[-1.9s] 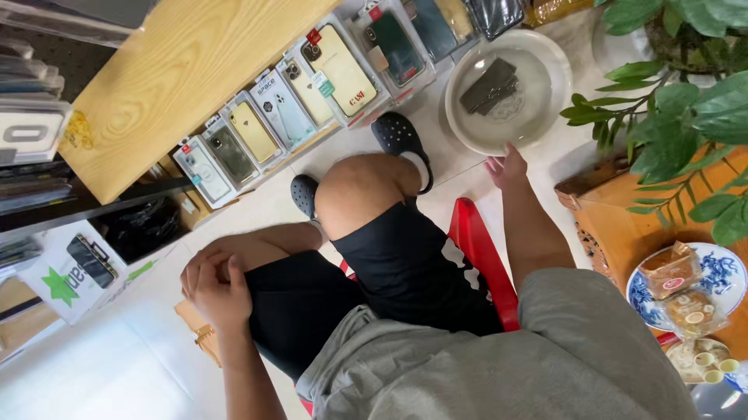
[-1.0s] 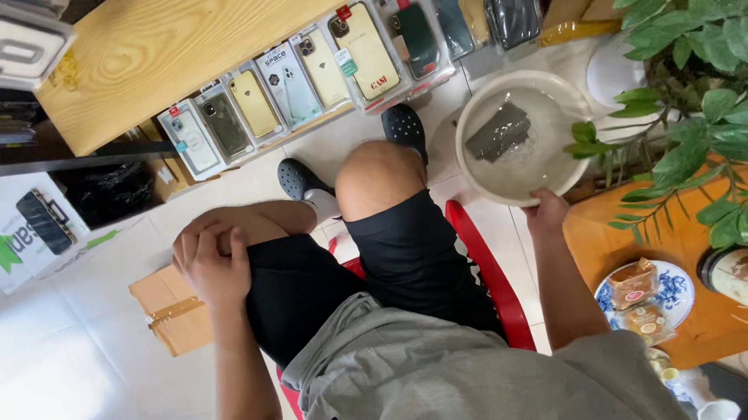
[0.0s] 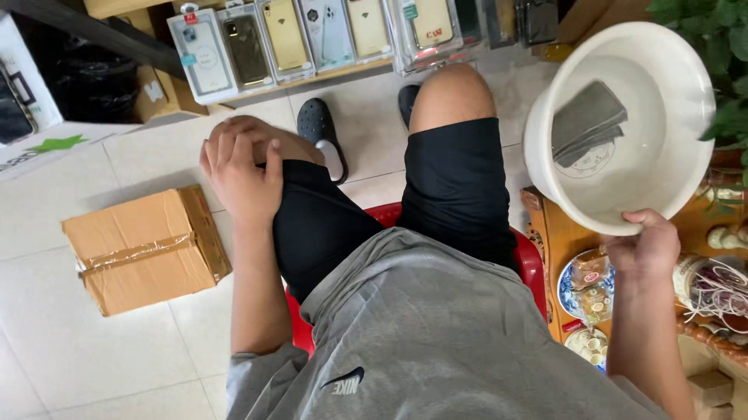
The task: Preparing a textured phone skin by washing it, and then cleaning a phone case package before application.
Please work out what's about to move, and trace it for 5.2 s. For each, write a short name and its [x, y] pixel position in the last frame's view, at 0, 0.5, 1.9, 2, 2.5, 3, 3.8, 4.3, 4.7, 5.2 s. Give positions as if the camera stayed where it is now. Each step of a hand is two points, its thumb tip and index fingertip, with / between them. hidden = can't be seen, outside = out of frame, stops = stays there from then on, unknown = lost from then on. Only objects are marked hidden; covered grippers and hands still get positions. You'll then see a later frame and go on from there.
white plastic basin: [621, 128] [664, 121] [392, 151] stops
gray cloth: [587, 123] [610, 115] [374, 144] [372, 143] [377, 150] [372, 156] [387, 138] [393, 139] [389, 133] [384, 139]
left hand: [273, 138]/[263, 139] [313, 161]/[309, 154] [322, 102]/[311, 107] [320, 101]/[312, 108] [321, 110]/[313, 119] [319, 123]/[305, 117] [367, 145]/[360, 136] [373, 127]/[369, 125] [374, 105]/[386, 119] [373, 112]/[382, 127]
right hand: [626, 216]/[637, 204] [683, 226]/[708, 188] [456, 188]/[455, 181] [458, 199]/[457, 187] [453, 204]/[451, 185] [388, 150]/[379, 142] [400, 130]/[399, 114] [416, 117]/[413, 111] [393, 102]/[393, 110] [381, 112]/[381, 127]

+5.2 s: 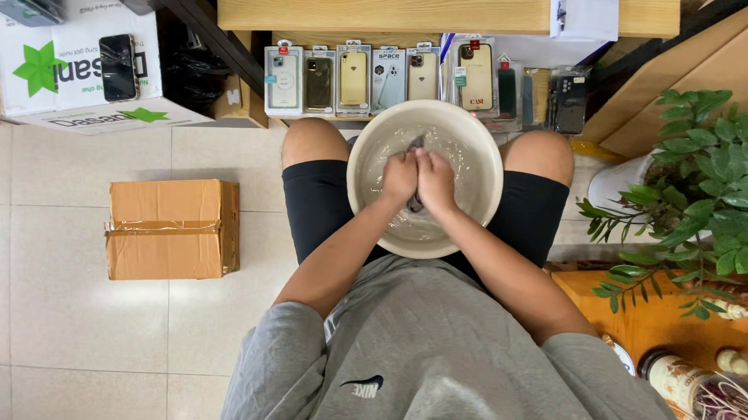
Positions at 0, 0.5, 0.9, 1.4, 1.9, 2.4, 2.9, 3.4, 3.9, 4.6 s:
left hand: [413, 148]/[417, 164] [406, 156]/[396, 160] [411, 147]/[420, 158] [413, 146]/[422, 161] [417, 149]/[423, 162] [392, 178]/[397, 143] [404, 167]/[395, 161] [395, 164]/[387, 164] [425, 148]/[426, 168] [421, 158]/[421, 176]
right hand: [420, 148]/[417, 161] [434, 153]/[436, 165] [428, 145]/[428, 147] [419, 150]/[419, 168] [427, 149]/[426, 168] [445, 171]/[455, 162] [458, 164]/[461, 154] [437, 171]/[449, 170] [440, 133]/[432, 150] [428, 144]/[425, 159]

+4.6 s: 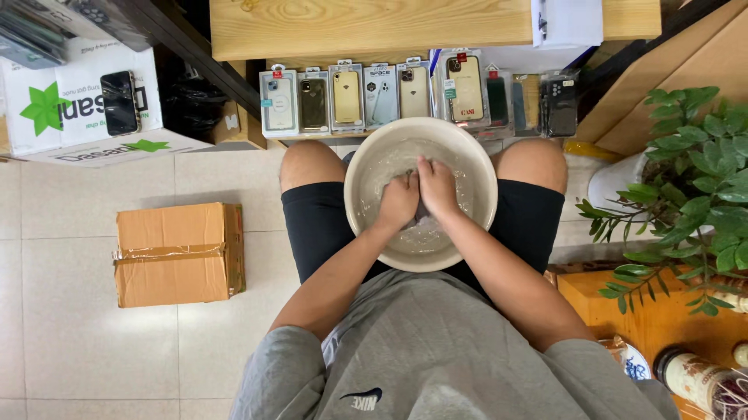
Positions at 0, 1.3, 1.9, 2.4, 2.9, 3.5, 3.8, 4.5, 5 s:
gray cloth: [418, 196] [417, 187] [421, 190] [421, 192] [412, 188] [417, 175] [414, 167] stops
left hand: [413, 170]/[415, 188] [408, 157]/[418, 175] [416, 161]/[423, 180] [420, 168]/[421, 180] [395, 183]/[391, 172] [407, 156]/[407, 163] [411, 160]/[415, 169] [415, 178]/[404, 164] [410, 199]/[405, 167]
right hand: [419, 157]/[417, 171] [423, 152]/[413, 171] [434, 151]/[421, 169] [435, 155]/[421, 176] [423, 194]/[420, 171] [431, 154]/[429, 157] [423, 150]/[424, 164] [421, 173]/[432, 152] [427, 182]/[428, 166]

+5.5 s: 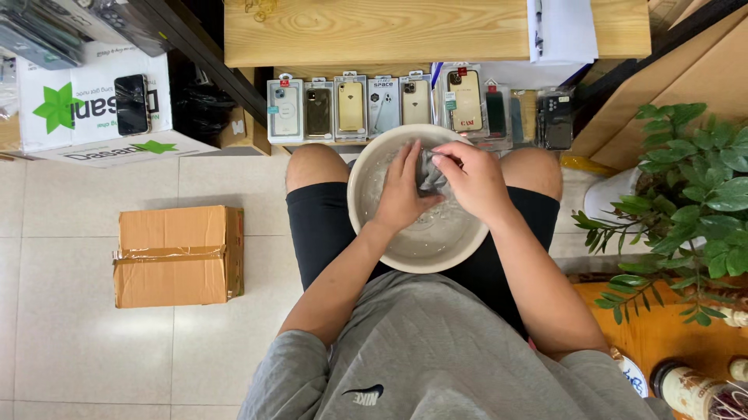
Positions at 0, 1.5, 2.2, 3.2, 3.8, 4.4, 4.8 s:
gray cloth: [429, 170] [420, 192] [424, 192] [422, 178] [435, 222] [420, 199] [414, 186]
left hand: [439, 203]/[417, 144] [405, 203]/[409, 177] [417, 209]/[411, 174] [415, 179]/[416, 148] [403, 236]/[433, 186] [408, 193]/[411, 195] [404, 195]/[402, 195]
right hand: [439, 157]/[434, 150] [427, 193]/[427, 181] [426, 188]/[421, 175] [408, 208]/[415, 157] [415, 219]/[407, 209] [408, 219]/[413, 216] [417, 189]/[422, 190]

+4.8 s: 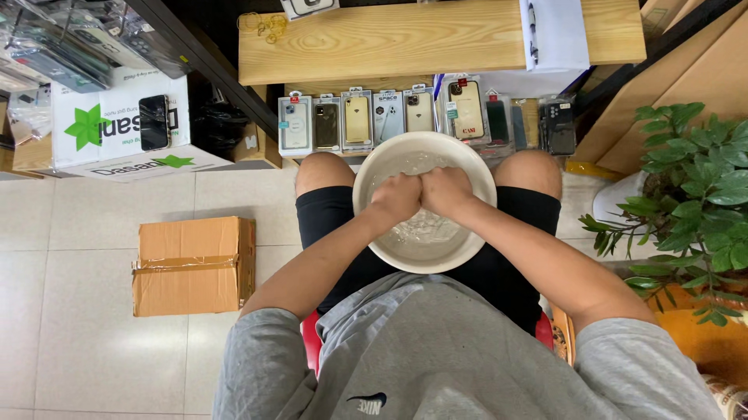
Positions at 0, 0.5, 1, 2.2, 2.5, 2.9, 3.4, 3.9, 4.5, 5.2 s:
gray cloth: [421, 190] [422, 195] [439, 218] [414, 201] [416, 201] [436, 212] [418, 185] [414, 175] [417, 183] [438, 204]
left hand: [412, 199]/[409, 199] [418, 207]/[411, 196] [427, 205]/[438, 196] [426, 216]/[415, 213] [420, 214]/[412, 205] [421, 215]/[438, 192] [405, 184]/[406, 184] [418, 189]/[411, 192] [436, 194]/[421, 192] [424, 206]/[424, 189]
right hand: [424, 193]/[429, 194] [431, 200]/[425, 184] [430, 236]/[443, 225] [414, 183]/[417, 183] [422, 205]/[416, 191] [427, 236]/[436, 227] [415, 210]/[426, 208] [421, 164]/[421, 162] [409, 151]/[432, 168] [450, 210]/[444, 204]

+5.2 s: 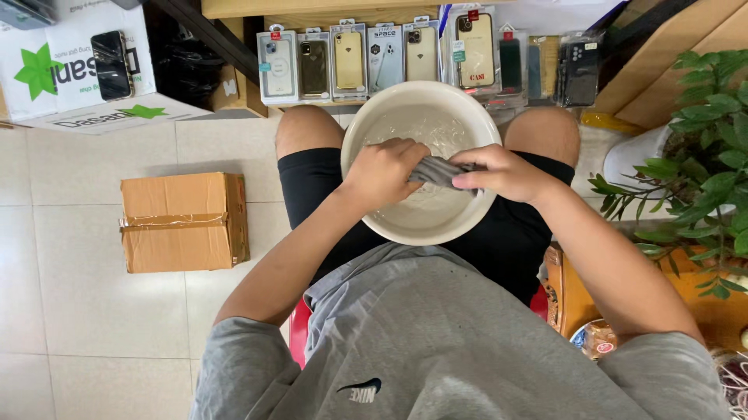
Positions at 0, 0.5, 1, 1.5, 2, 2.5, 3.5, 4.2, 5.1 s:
gray cloth: [437, 171] [431, 170] [435, 158] [423, 140] [424, 136] [411, 146] [383, 153] [403, 112] [406, 188]
left hand: [421, 173]/[422, 153] [421, 202]/[445, 191] [425, 143]/[435, 133] [420, 156]/[418, 154] [444, 168]/[426, 154] [413, 162]/[412, 159] [428, 191]/[440, 149] [391, 105]/[394, 108] [392, 187]/[389, 207]
right hand: [450, 179]/[444, 171] [442, 205]/[453, 194] [419, 174]/[430, 162] [424, 105]/[432, 117] [395, 109]/[446, 115] [416, 125]/[420, 122] [414, 161]/[410, 147] [418, 148]/[419, 119] [420, 213]/[408, 177]

